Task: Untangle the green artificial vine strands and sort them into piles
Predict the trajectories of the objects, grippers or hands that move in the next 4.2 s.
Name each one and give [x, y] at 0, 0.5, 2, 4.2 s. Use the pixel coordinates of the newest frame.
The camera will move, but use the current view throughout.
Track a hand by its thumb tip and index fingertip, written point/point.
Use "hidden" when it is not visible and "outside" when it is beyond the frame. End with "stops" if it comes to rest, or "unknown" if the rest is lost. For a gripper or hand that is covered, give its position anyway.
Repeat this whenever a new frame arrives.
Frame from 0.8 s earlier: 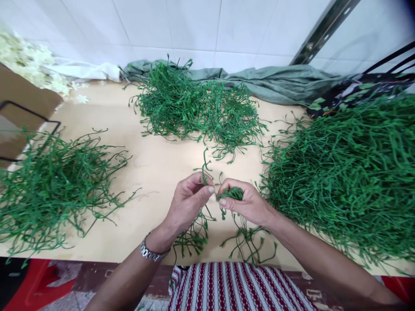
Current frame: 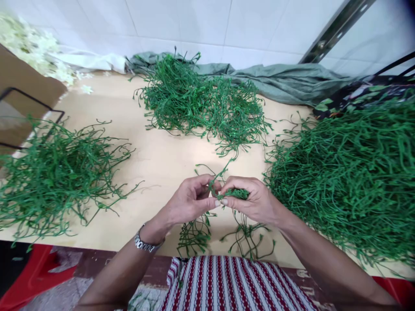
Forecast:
tangled branching green vine sprig: [196, 230] [194, 234] [199, 235] [196, 201]
left hand: [227, 205]/[219, 196] [214, 199]/[218, 201] [217, 197]/[224, 205] [198, 169]/[198, 170]

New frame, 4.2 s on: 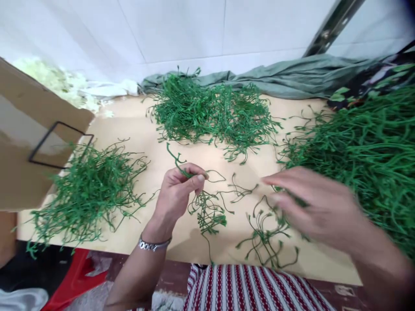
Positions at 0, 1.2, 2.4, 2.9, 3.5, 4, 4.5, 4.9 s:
small bundle of green vine strands: hidden [227, 189] [233, 198] [229, 204] [229, 203] [232, 205] [229, 207] [222, 208]
tangled branching green vine sprig: [206, 207] [217, 194] [211, 215] [208, 216] [214, 215] [220, 219] [218, 223] [216, 226]
left hand: [205, 177]/[205, 177] [200, 202]/[201, 205] [209, 200]/[209, 202] [208, 200]/[206, 205] [212, 203]/[214, 209] [214, 206]/[217, 212] [215, 211]/[218, 214] [222, 215]/[216, 219]

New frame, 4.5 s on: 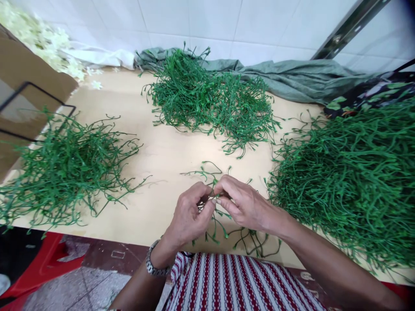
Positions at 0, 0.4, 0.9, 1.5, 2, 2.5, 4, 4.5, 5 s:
small bundle of green vine strands: [226, 198] [219, 198] [220, 212] [225, 187] [227, 195] [223, 198] [222, 214] [222, 212] [221, 217]
tangled branching green vine sprig: [214, 213] [211, 216] [208, 227] [202, 210] [211, 209] [209, 209] [203, 223] [201, 220] [200, 231]
left hand: [211, 201]/[214, 204] [219, 205]/[212, 209] [212, 218]/[212, 228] [211, 192]/[211, 194] [212, 200]/[210, 194] [213, 200]/[211, 201] [216, 218]/[206, 225] [213, 214]/[207, 226] [216, 222]/[209, 231]
right hand: [222, 198]/[219, 198] [218, 200]/[215, 201] [221, 213]/[229, 224] [213, 195]/[211, 190] [217, 196]/[213, 198] [211, 208]/[217, 207] [211, 220]/[222, 228] [218, 231]/[217, 224] [212, 228]/[221, 233]

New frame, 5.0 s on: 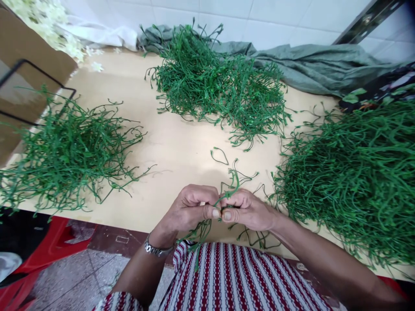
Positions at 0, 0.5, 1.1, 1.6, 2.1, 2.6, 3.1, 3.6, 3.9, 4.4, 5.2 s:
small bundle of green vine strands: [228, 208] [231, 206] [232, 201] [237, 208] [274, 176] [234, 185] [243, 189] [239, 186] [241, 187] [240, 188] [236, 182]
tangled branching green vine sprig: [207, 221] [210, 220] [210, 213] [212, 221] [205, 195] [219, 201] [227, 197] [224, 196] [223, 199] [227, 190] [218, 192]
left hand: [225, 213]/[216, 221] [222, 208]/[224, 211] [228, 204]/[221, 214] [227, 208]/[225, 212] [204, 175]/[204, 181] [224, 178]/[220, 190] [231, 189]/[230, 186] [235, 185]/[234, 191] [237, 173]/[229, 188] [229, 179]/[233, 187] [223, 177]/[227, 176]
right hand: [219, 218]/[228, 224] [228, 213]/[232, 226] [222, 207]/[230, 211] [233, 218]/[236, 228] [269, 168]/[260, 177] [219, 190]/[222, 189] [232, 191]/[229, 195] [242, 186]/[241, 190] [242, 188]/[241, 195] [237, 186]/[237, 194] [232, 180]/[228, 188]

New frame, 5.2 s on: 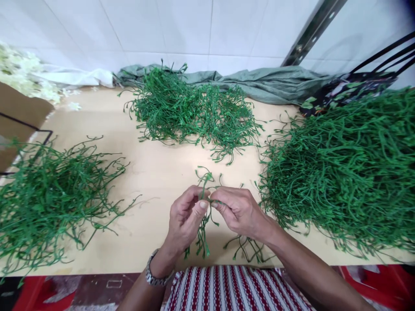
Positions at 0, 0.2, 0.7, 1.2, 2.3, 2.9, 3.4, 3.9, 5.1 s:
small bundle of green vine strands: [219, 203] [218, 206] [212, 217] [212, 228] [220, 220] [221, 227] [217, 224] [216, 226] [216, 211]
tangled branching green vine sprig: [203, 218] [199, 221] [195, 229] [196, 220] [202, 220] [196, 210] [194, 232] [188, 241] [188, 220]
left hand: [205, 202]/[210, 199] [207, 209]/[212, 201] [201, 207]/[201, 215] [202, 212]/[202, 227] [206, 224]/[204, 236] [209, 219]/[215, 220] [203, 222]/[203, 218] [185, 211]/[190, 216] [176, 210]/[180, 216]
right hand: [214, 203]/[213, 211] [212, 207]/[213, 215] [208, 218]/[210, 227] [209, 226]/[210, 235] [228, 214]/[226, 225] [207, 207]/[206, 215] [202, 226]/[208, 225] [203, 233]/[206, 232] [202, 214]/[202, 212]

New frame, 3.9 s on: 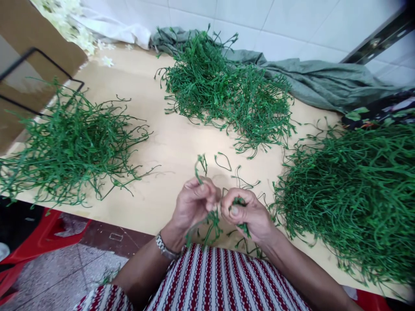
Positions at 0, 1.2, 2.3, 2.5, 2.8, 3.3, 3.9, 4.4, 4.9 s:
small bundle of green vine strands: [240, 210] [232, 197] [232, 204] [233, 207] [260, 200] [239, 201] [244, 196] [244, 202] [237, 215]
tangled branching green vine sprig: [210, 216] [208, 197] [219, 191] [222, 191] [224, 191] [225, 194] [227, 195] [187, 174] [204, 171]
left hand: [212, 187]/[214, 194] [204, 184]/[207, 190] [220, 192]/[223, 189] [221, 194]/[225, 187] [217, 195]/[225, 186] [225, 196]/[230, 190] [230, 191]/[237, 186] [225, 195]/[232, 201] [214, 212]/[219, 219]
right hand: [228, 212]/[225, 213] [219, 196]/[217, 195] [229, 201]/[222, 197] [235, 204]/[226, 198] [249, 194]/[241, 190] [233, 198]/[231, 196] [235, 194]/[232, 188] [239, 199]/[234, 196] [239, 214]/[238, 214]

